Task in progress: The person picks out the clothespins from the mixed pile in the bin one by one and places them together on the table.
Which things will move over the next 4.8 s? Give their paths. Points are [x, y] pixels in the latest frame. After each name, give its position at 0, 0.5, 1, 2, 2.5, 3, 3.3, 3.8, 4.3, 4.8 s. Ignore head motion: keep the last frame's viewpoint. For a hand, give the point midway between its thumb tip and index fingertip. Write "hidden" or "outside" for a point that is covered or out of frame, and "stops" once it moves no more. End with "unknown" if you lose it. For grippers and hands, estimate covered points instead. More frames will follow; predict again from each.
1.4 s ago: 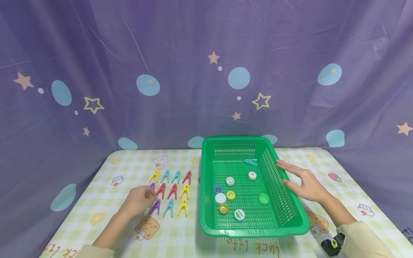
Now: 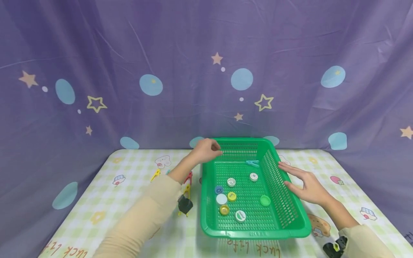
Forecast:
light blue clothespin: [253, 163] [253, 163] [249, 166] [241, 171] [241, 174] [242, 177] [239, 175] [241, 176] [234, 173] [213, 181]
left hand: [217, 151] [238, 151] [251, 159] [240, 168] [238, 169] [238, 169] [239, 168] [243, 173] [234, 173] [216, 178]

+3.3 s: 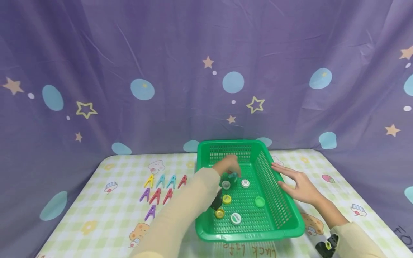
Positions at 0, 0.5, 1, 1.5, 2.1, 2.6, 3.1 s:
light blue clothespin: [234, 177] [235, 179] [228, 176] [207, 184] [179, 190] [155, 199] hidden
left hand: [233, 170] [237, 175] [228, 176] [210, 181] [181, 183] [157, 190] unknown

